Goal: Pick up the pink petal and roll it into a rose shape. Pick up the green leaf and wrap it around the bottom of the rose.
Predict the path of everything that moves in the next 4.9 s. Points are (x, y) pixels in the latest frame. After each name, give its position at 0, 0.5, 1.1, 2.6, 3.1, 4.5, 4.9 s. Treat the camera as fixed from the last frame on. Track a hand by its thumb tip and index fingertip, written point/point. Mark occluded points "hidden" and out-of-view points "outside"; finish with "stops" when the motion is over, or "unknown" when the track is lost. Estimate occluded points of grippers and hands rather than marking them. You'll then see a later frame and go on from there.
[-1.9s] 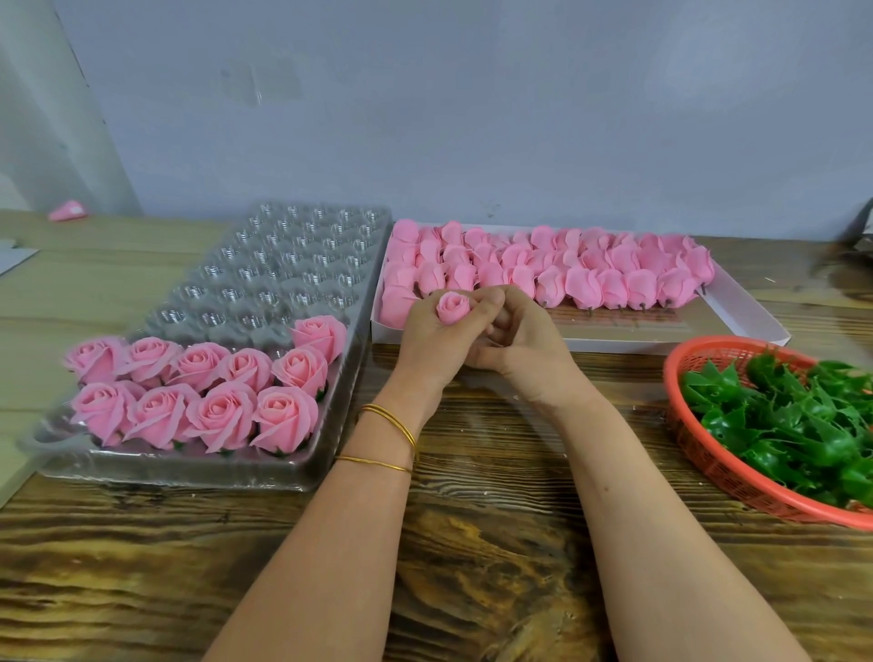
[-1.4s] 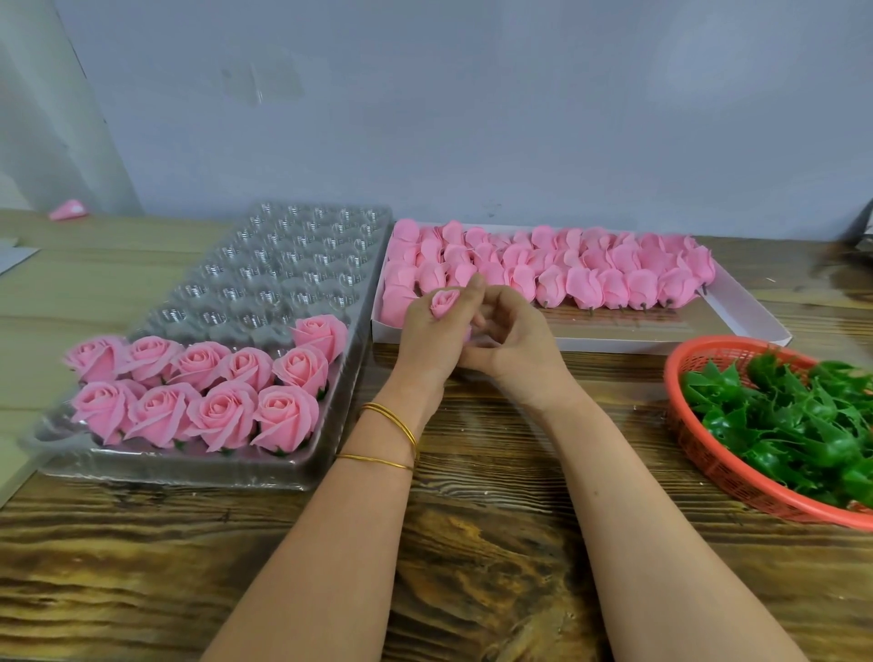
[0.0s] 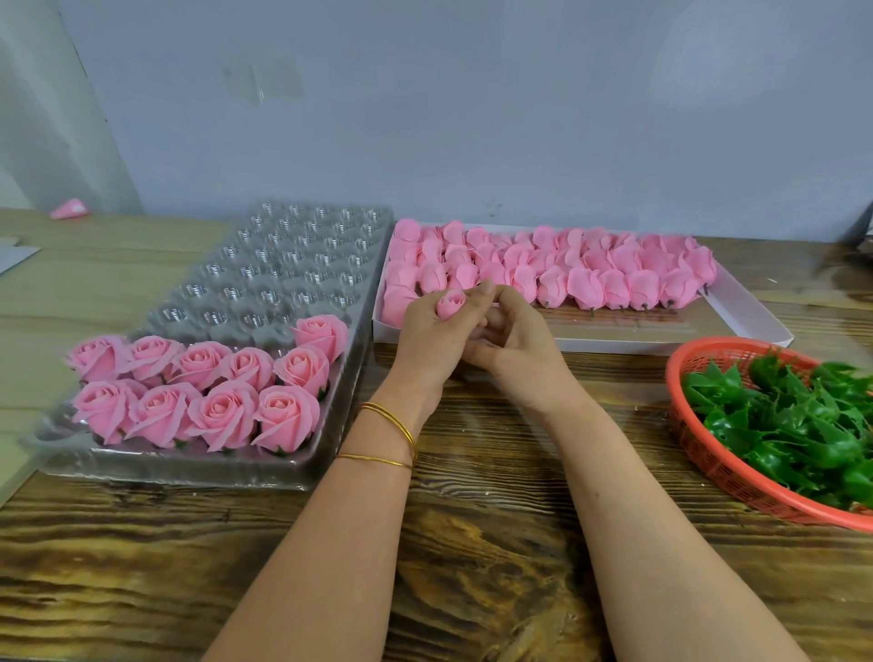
pink rose bud: (452, 306) (451, 304) (454, 304) (464, 321) (462, 315) (455, 311) (455, 312)
left hand: (493, 284)/(505, 309) (482, 277)/(492, 302) (487, 284)/(489, 304) (515, 308)/(521, 301) (492, 294)/(468, 342) (486, 297)/(469, 334) (486, 299)/(467, 333)
right hand: (456, 351)/(463, 310) (451, 349)/(461, 300) (473, 323)/(476, 292) (463, 306)/(468, 300) (659, 230)/(615, 282) unknown

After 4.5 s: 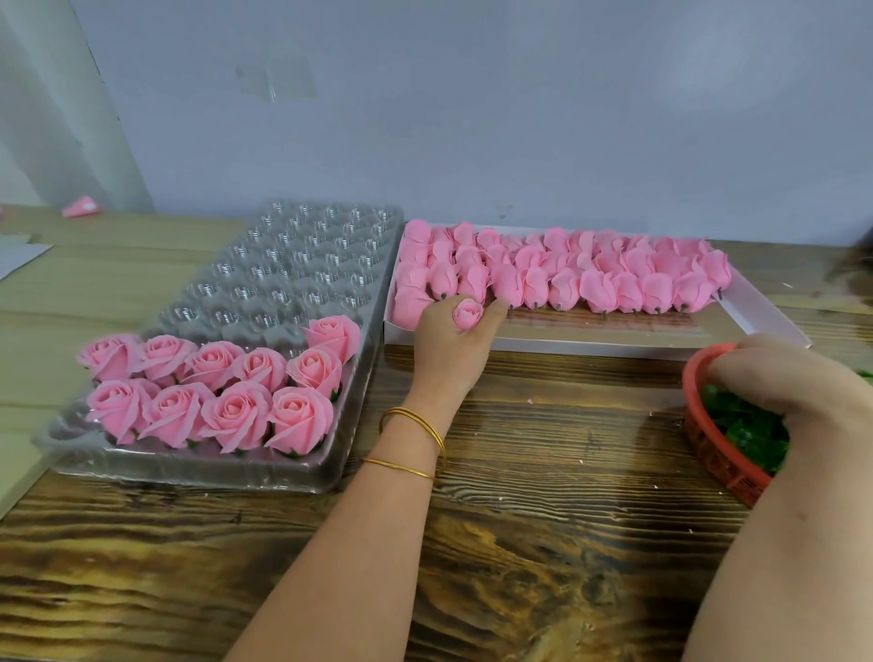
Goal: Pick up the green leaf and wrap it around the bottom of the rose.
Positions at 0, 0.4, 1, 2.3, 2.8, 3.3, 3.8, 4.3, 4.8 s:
pink rose bud: (468, 314) (468, 315) (468, 315) (466, 315) (466, 315) (464, 312) (442, 305) (443, 312) (456, 316)
green leaf calyx: hidden hidden hidden (751, 350) (707, 288) (552, 306) (505, 325) (490, 339) (477, 341)
left hand: (500, 300)/(481, 337) (499, 302)/(480, 337) (499, 302)/(482, 337) (496, 302)/(479, 337) (497, 305)/(477, 337) (488, 290)/(482, 333) (452, 270)/(471, 325) (441, 264)/(465, 305) (464, 266)/(486, 312)

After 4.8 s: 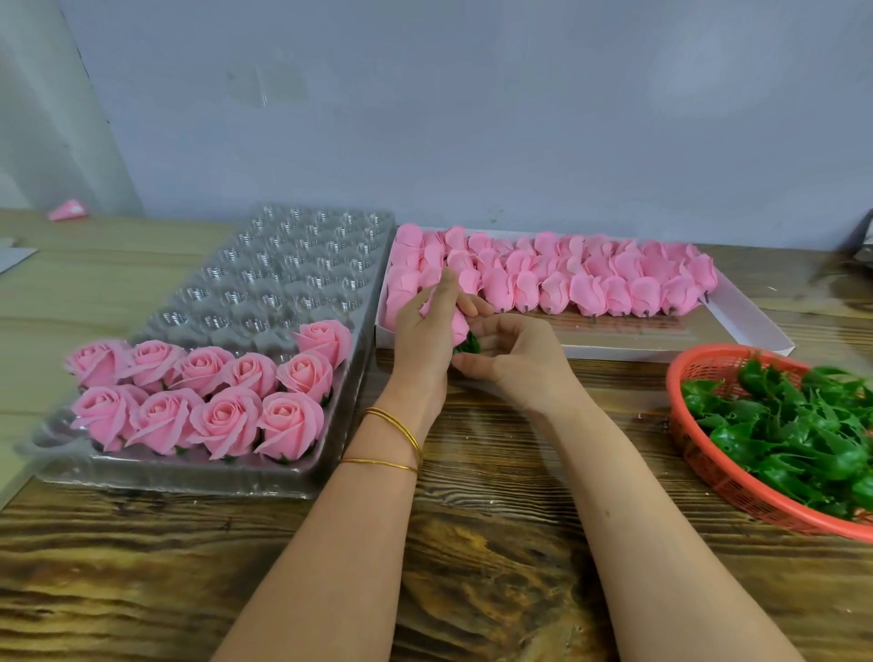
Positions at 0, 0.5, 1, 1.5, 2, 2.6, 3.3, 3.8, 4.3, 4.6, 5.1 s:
left hand: (454, 269)/(476, 315) (455, 272)/(473, 315) (460, 270)/(480, 317) (457, 272)/(478, 317) (458, 272)/(477, 319) (456, 272)/(477, 319) (460, 274)/(477, 322) (463, 276)/(485, 318) (469, 278)/(493, 313) (471, 280)/(487, 324) (463, 275)/(473, 325)
right hand: (449, 366)/(458, 336) (448, 373)/(455, 319) (451, 372)/(460, 328) (471, 354)/(457, 330) (456, 361)/(462, 329) (471, 358)/(459, 338) (462, 357)/(455, 340) (466, 340)/(459, 330) (463, 342)/(458, 329) (464, 345)/(460, 314) (465, 337)/(458, 322)

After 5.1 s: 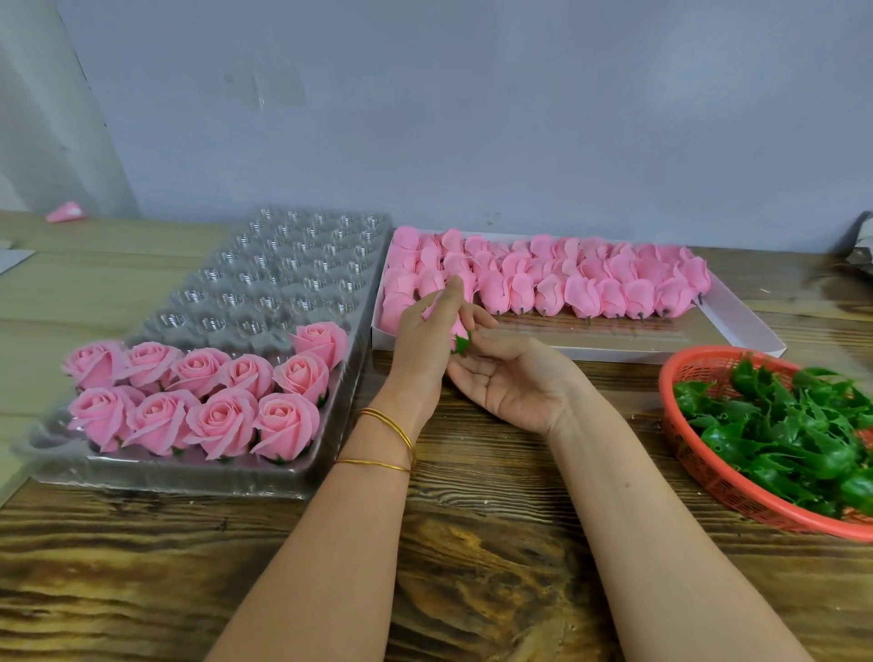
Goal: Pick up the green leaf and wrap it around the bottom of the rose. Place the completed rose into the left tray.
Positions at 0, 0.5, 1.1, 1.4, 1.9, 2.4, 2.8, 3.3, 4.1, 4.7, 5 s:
pink rose bud: (449, 322) (450, 325) (447, 326) (448, 326) (453, 330) (466, 303) (457, 309) (451, 319) (453, 319) (462, 326) (458, 324)
green leaf calyx: (461, 345) (458, 349) (452, 350) (451, 355) (451, 361) hidden hidden hidden hidden hidden hidden
left hand: (460, 278)/(469, 327) (467, 283)/(496, 301) (470, 281)/(498, 302) (475, 283)/(498, 310) (484, 295)/(505, 318) (508, 309)/(489, 306) (508, 325)/(508, 319) (511, 328)/(505, 327) (495, 309)/(473, 331) (492, 318)/(503, 322) (481, 316)/(496, 323)
right hand: (462, 339)/(455, 324) (460, 345)/(452, 329) (456, 349)/(431, 323) (455, 353)/(432, 325) (457, 358)/(433, 326) (467, 332)/(466, 314) (458, 346)/(456, 308) (458, 365)/(480, 314) (489, 320)/(489, 295) (472, 305)/(459, 297) (461, 311)/(446, 295)

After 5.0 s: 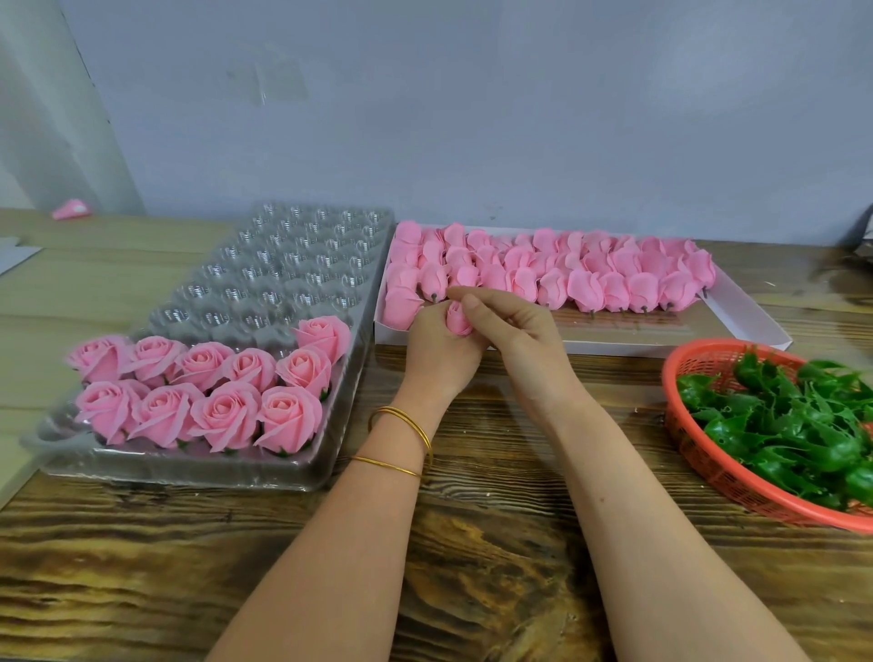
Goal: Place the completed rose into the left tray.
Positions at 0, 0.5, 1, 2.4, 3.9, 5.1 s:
pink rose bud: (460, 318) (460, 314) (463, 317) (482, 333) (482, 334) (500, 336)
left hand: (483, 310)/(498, 316) (482, 320)/(493, 316) (492, 320)/(503, 325) (515, 332)/(530, 329) (518, 341)/(522, 332) (526, 369)/(535, 369)
right hand: (463, 304)/(448, 288) (473, 306)/(449, 283) (476, 316)/(459, 293) (475, 290)/(465, 308) (459, 324)/(465, 292) (454, 339)/(448, 330)

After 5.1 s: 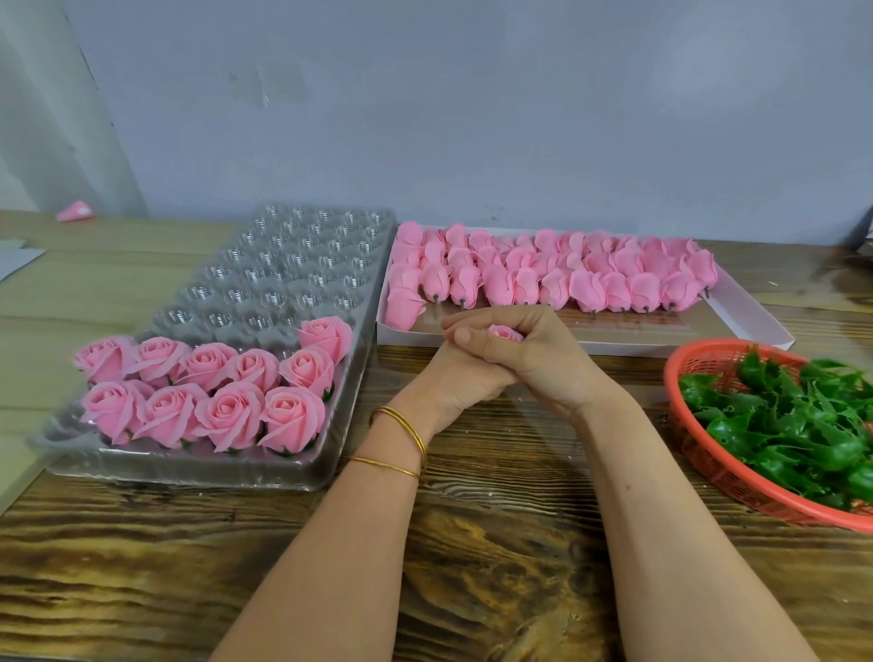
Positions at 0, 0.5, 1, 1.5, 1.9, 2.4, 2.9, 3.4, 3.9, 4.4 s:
pink rose bud: (502, 336) (491, 336) (490, 329) (483, 332) (488, 326) (483, 327) (473, 324) (475, 323) (473, 322) (462, 313)
left hand: (528, 369)/(537, 369) (501, 350)/(505, 341) (518, 342)/(524, 336) (502, 324)/(531, 326) (492, 313)/(503, 334) (488, 316)/(496, 330) (491, 322)/(502, 334) (484, 320)/(495, 334) (471, 318)/(480, 338) (483, 324)/(486, 334)
right hand: (456, 339)/(450, 330) (451, 339)/(432, 318) (456, 319)/(458, 296) (466, 290)/(458, 313) (453, 306)/(448, 305) (441, 319)/(441, 323) (466, 298)/(467, 291) (445, 315)/(444, 294) (442, 315)/(438, 316) (450, 318)/(435, 307)

